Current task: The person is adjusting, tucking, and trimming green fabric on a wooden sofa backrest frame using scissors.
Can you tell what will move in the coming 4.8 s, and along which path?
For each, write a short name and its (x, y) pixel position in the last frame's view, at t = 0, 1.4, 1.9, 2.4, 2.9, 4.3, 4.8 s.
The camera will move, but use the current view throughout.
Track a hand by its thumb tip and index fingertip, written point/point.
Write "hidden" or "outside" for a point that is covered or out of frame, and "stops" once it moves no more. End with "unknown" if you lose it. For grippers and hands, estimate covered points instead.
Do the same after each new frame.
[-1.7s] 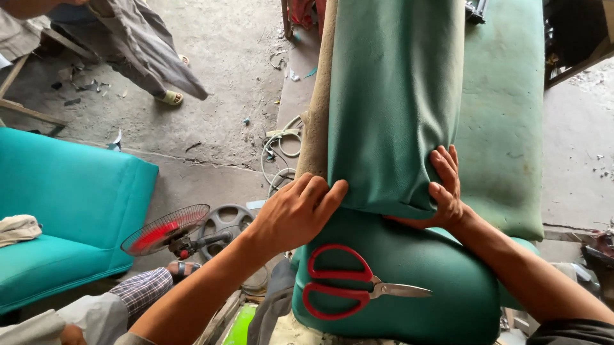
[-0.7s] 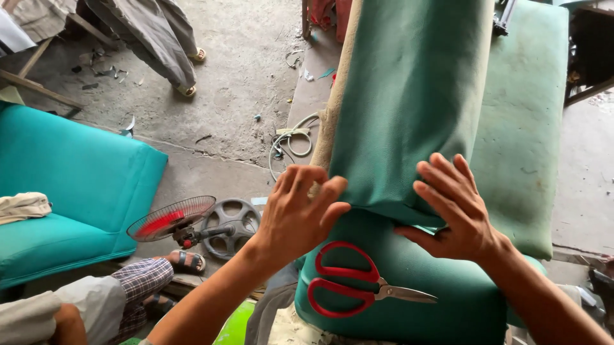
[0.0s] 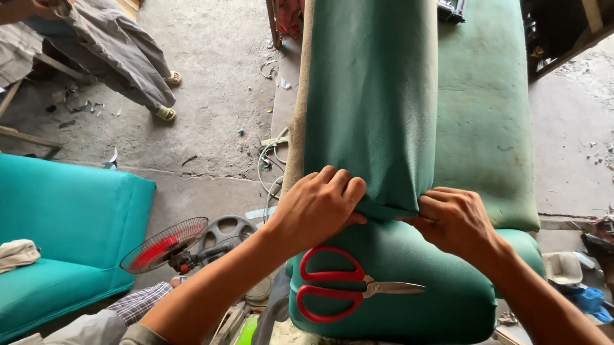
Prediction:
red-handled scissors: (358, 286) (358, 286) (350, 278) (291, 285) (306, 232) (322, 216) (324, 214)
green upholstery fabric sheet: (370, 107) (366, 116) (362, 136) (361, 145) (362, 143) stops
left hand: (368, 219)/(354, 188) (341, 204)/(332, 190) (316, 286)/(320, 275) (285, 301)/(265, 301) (282, 254)/(285, 231) (303, 222)/(298, 218) (306, 220)/(301, 216)
right hand: (401, 215)/(432, 225) (397, 224)/(432, 227) (355, 222)/(364, 215) (346, 213)/(355, 196) (346, 209)/(358, 197) (335, 208)/(347, 204) (335, 207)/(351, 205)

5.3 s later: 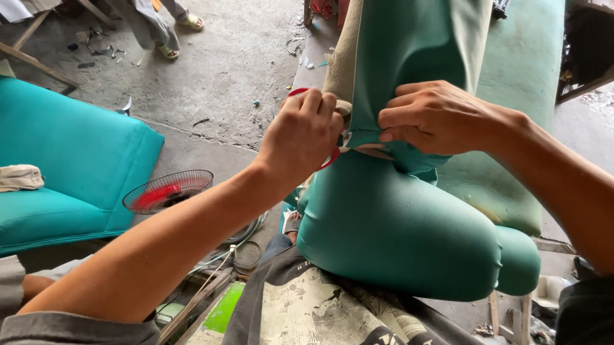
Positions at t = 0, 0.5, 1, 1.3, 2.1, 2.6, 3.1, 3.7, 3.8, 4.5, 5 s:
red-handled scissors: (338, 137) (348, 143) (360, 147) (364, 150) (327, 151) (339, 160) (344, 158) (347, 156) (348, 156) (355, 218) (353, 221)
green upholstery fabric sheet: (420, 69) (427, 68) (423, 67) (423, 63) (418, 64) (420, 54) (426, 51) (424, 51) (423, 52) (420, 62) (422, 60)
left hand: (329, 127)/(324, 120) (351, 111)/(352, 101) (357, 133)/(344, 124) (373, 136)/(347, 130) (301, 146)/(312, 132) (312, 174)/(319, 149) (316, 169)/(322, 143) (327, 158)/(329, 147) (325, 159)/(328, 147) (337, 233)/(331, 199) (333, 217)/(342, 202)
right hand: (381, 137)/(386, 139) (382, 137)/(381, 136) (381, 134)/(378, 133) (381, 134)/(378, 131) (374, 138)/(381, 134) (360, 139)/(351, 134) (364, 136)/(347, 138) (361, 132)/(345, 137) (362, 133)/(341, 135) (409, 156)/(433, 110) (404, 152)/(438, 119)

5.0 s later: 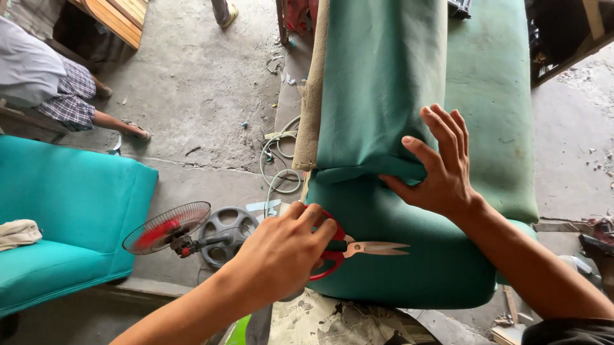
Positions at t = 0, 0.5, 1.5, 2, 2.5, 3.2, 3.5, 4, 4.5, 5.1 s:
green upholstery fabric sheet: (382, 86) (383, 88) (383, 81) (379, 84) (377, 87) (370, 71) (372, 70) (374, 66) (374, 71) (375, 72)
left hand: (319, 247)/(327, 231) (340, 190)/(340, 157) (331, 170)/(333, 163) (324, 164)/(324, 163) (319, 155)/(325, 163) (359, 166)/(352, 167) (365, 167)/(357, 168) (362, 172)/(359, 170) (354, 176)/(352, 175) (348, 176)/(345, 175)
right hand: (380, 173)/(405, 140) (378, 169)/(386, 149) (408, 191)/(420, 179) (412, 181)/(427, 172) (401, 186)/(421, 181) (386, 181)/(402, 184) (387, 178)/(402, 188) (387, 179)/(403, 189) (388, 183)/(401, 190) (388, 184)/(396, 193)

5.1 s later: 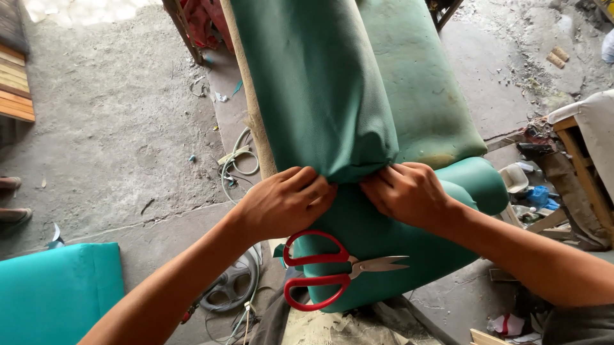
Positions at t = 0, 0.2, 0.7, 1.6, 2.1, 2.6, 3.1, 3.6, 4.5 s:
left hand: (331, 196)/(327, 195) (309, 199)/(305, 198) (289, 200)/(288, 209) (299, 179)/(293, 204) (297, 196)/(298, 213) (293, 186)/(291, 196) (300, 191)/(292, 199) (294, 196)/(286, 204) (291, 195)/(286, 198)
right hand: (367, 184)/(376, 188) (361, 181)/(374, 185) (363, 180)/(377, 189) (349, 184)/(340, 154) (356, 181)/(361, 136) (347, 175)/(369, 126) (334, 175)/(338, 137) (346, 191)/(336, 163) (340, 197)/(335, 135)

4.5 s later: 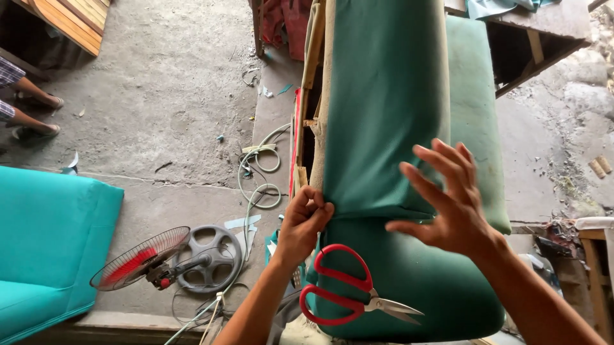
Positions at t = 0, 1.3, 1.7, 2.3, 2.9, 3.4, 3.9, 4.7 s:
green upholstery fabric sheet: (387, 107) (398, 99) (401, 92) (397, 81) (412, 73) (406, 79) (395, 90) (391, 100)
left hand: (329, 206)/(324, 207) (389, 207)/(393, 206) (403, 205)/(410, 206) (423, 203)/(412, 205) (456, 184)/(448, 180) (416, 206)/(403, 206) (360, 224)/(353, 200) (340, 215)/(344, 205)
right hand: (382, 225)/(402, 167) (423, 214)/(428, 205) (430, 216)/(429, 226) (428, 213)/(437, 199) (418, 208)/(435, 197) (411, 211)/(412, 190) (392, 221)/(398, 180) (373, 213)/(365, 206)

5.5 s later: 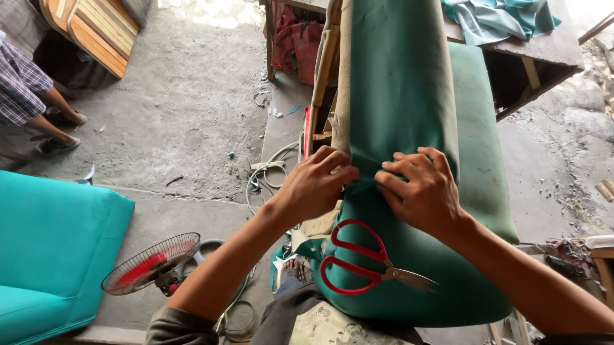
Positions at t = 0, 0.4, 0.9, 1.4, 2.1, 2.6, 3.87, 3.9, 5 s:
green upholstery fabric sheet: (399, 86) (403, 81) (403, 76) (405, 77) (402, 66) (397, 68) (407, 75) (406, 75) (408, 93)
left hand: (346, 180)/(357, 176) (364, 184)/(364, 180) (373, 188)/(372, 175) (366, 193)/(359, 197) (366, 191)/(358, 197) (385, 205)/(369, 180) (388, 209)/(366, 201) (387, 210)/(367, 202) (368, 192)/(367, 189)
right hand: (376, 183)/(378, 177) (376, 182)/(381, 183) (378, 183)/(381, 177) (389, 192)/(381, 187) (382, 189)/(377, 187) (409, 203)/(446, 185) (406, 205)/(433, 202) (406, 206)/(432, 203) (384, 187)/(382, 185)

